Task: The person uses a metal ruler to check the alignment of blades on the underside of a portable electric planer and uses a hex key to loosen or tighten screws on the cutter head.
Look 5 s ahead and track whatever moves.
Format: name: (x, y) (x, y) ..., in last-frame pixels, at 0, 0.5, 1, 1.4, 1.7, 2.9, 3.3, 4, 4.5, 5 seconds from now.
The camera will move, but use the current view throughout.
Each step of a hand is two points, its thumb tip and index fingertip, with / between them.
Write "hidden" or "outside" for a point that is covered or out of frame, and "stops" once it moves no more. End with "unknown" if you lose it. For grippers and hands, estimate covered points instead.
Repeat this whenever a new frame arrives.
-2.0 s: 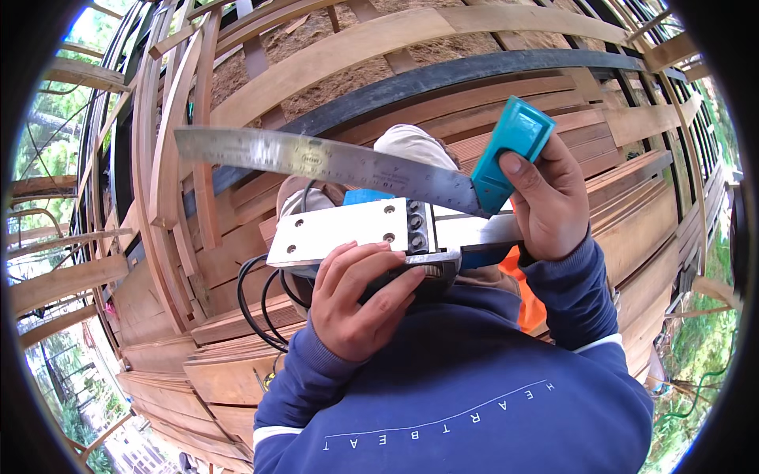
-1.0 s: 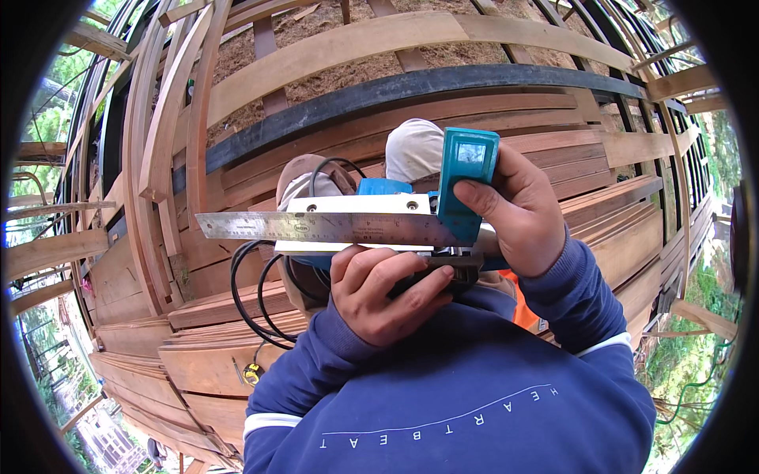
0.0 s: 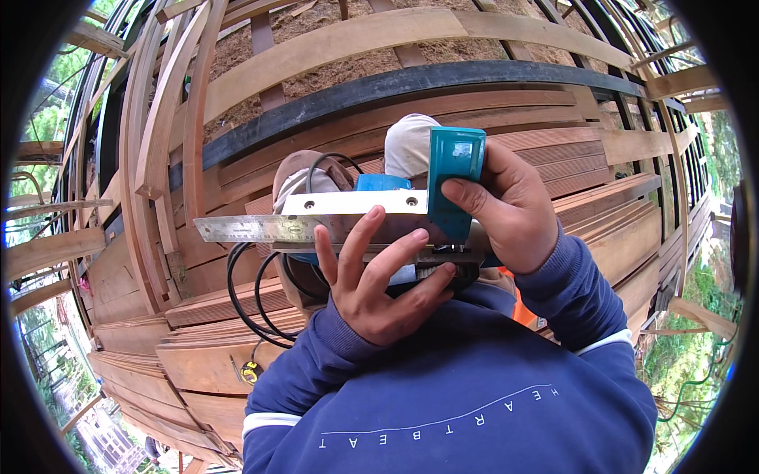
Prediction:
metal square ruler with teal handle: (368, 229) (369, 229) (371, 229) (371, 226) (372, 226) (372, 229) (372, 229) (372, 229) (368, 171) (372, 175)
right hand: (446, 185)/(435, 158) (448, 186)/(436, 159) (449, 187)/(437, 162) (450, 182)/(441, 160) (450, 182)/(439, 158) (449, 187)/(438, 159) (449, 187)/(438, 160) (451, 187)/(439, 162) (474, 139)/(463, 119) (448, 130)/(439, 116)

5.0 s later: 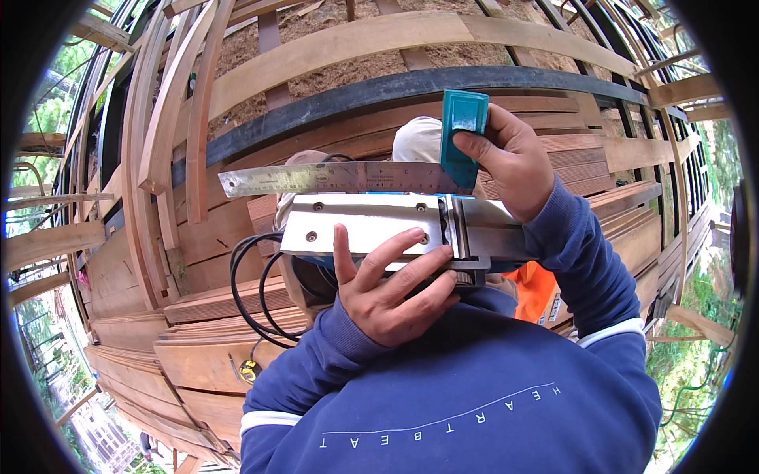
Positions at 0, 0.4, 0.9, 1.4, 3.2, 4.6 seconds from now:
metal square ruler with teal handle: (379, 177) (382, 180) (383, 182) (380, 182) (378, 184) (393, 133)
right hand: (456, 134)/(447, 120) (455, 140)/(445, 128) (454, 143)/(445, 130) (457, 143)/(447, 131) (452, 147)/(443, 131) (504, 131)/(496, 115)

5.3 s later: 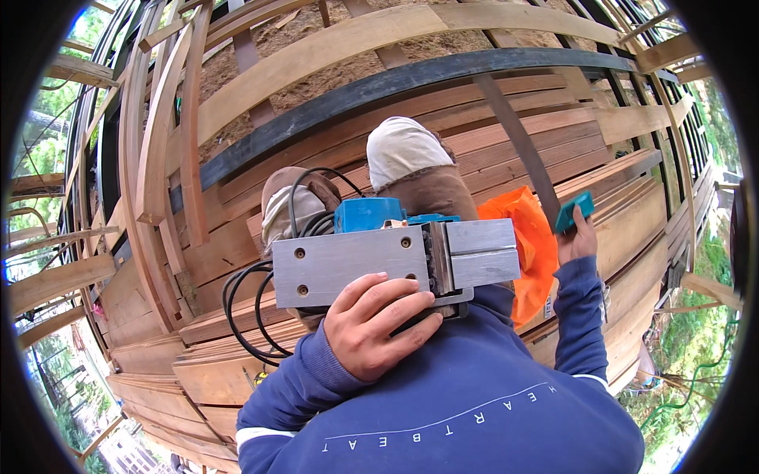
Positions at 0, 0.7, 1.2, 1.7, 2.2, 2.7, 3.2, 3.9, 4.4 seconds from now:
metal square ruler with teal handle: (531, 166) (545, 265) stops
small hex key: hidden hidden hidden hidden (442, 241) hidden hidden (461, 265) (462, 264)
left hand: (415, 329)/(436, 319) (419, 335)/(449, 317) (422, 331)/(455, 310) stops
right hand: (576, 209)/(576, 201) (577, 284)/(577, 281) (564, 285)/(562, 288) (578, 242)/(583, 247) (453, 242)/(447, 236) (449, 240)/(451, 233) (450, 242)/(453, 235) (456, 265)/(459, 259) (455, 266)/(460, 259)

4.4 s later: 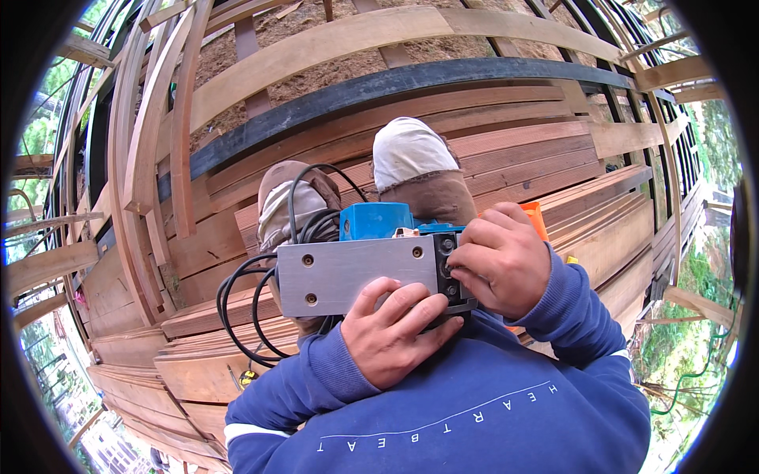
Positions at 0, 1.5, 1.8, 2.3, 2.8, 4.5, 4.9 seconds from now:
blue electric planer with silver base: (387, 261) (388, 261) (387, 261) (385, 263) (410, 246) (413, 252) (412, 258)
left hand: (426, 338)/(461, 319) (426, 337)/(461, 320) (426, 336)/(460, 319) (424, 337)/(458, 321) (419, 317)/(449, 312) (401, 324)/(416, 307) (425, 327)/(437, 312)
right hand: (458, 273)/(464, 267) (459, 272)/(463, 267) (458, 271)/(458, 266) (457, 286)/(456, 278) (437, 283)/(440, 275) (533, 240)/(538, 237) (560, 317)/(565, 319)

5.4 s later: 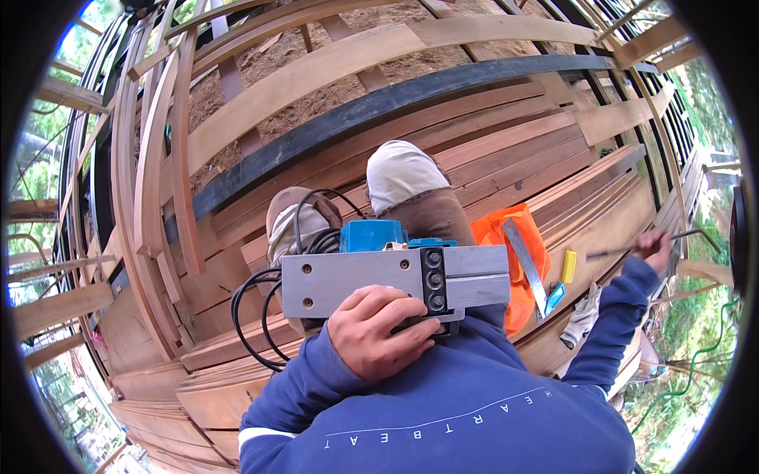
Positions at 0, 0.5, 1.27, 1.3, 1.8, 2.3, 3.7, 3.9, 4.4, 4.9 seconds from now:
blue electric planer with silver base: (391, 271) (375, 268) stops
dark T-handle socket wrench: (658, 241) (552, 182) (445, 182) (446, 182) (453, 174) (456, 173) (465, 235) (479, 229) (535, 213) (520, 200)
left hand: (422, 340)/(437, 326) (422, 333)/(429, 313) (424, 333)/(433, 306) (424, 333)/(433, 307) (424, 334)/(433, 307) (425, 333)/(433, 308) (420, 333)/(424, 304) stops
right hand: (666, 234)/(657, 237) (616, 149)/(579, 116) (524, 157)/(488, 137) (523, 156)/(488, 137) (509, 159)/(483, 139) (492, 172)/(482, 154) (508, 232)/(491, 200) (495, 228)/(493, 201) (539, 205)/(519, 173) (523, 199)/(501, 173)

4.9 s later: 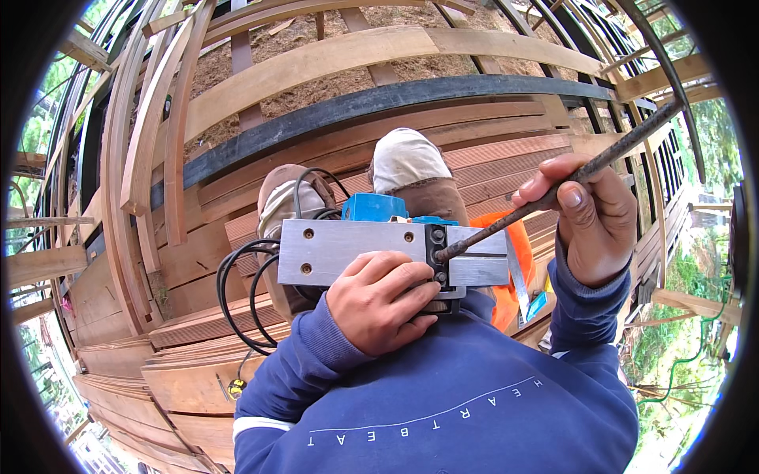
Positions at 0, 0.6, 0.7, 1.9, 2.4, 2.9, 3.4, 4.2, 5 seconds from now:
blue electric planer with silver base: (387, 244) (387, 244) (387, 244) (406, 252) (397, 252) (394, 249) (389, 238) hidden (383, 235)
metal square ruler with teal handle: (518, 281) (518, 281) (518, 281) (518, 281) (522, 272) (589, 233) (406, 118) (357, 203) (353, 204)
dark T-handle socket wrench: (575, 180) (577, 180) (563, 172) (567, 294) (565, 291) hidden hidden hidden hidden
left hand: (424, 318)/(435, 288) (426, 318)/(439, 287) (426, 319)/(437, 288) (398, 321)/(417, 290) (418, 320)/(437, 294) (421, 319)/(436, 309) (420, 306)/(428, 291) unknown
right hand: (565, 186)/(544, 163) (561, 193)/(538, 171) (547, 184)/(538, 166) (557, 303)/(560, 304) (530, 298)/(543, 305) (575, 273)/(565, 278) (555, 140)/(545, 121) (423, 144)/(421, 139) (419, 147)/(420, 143)

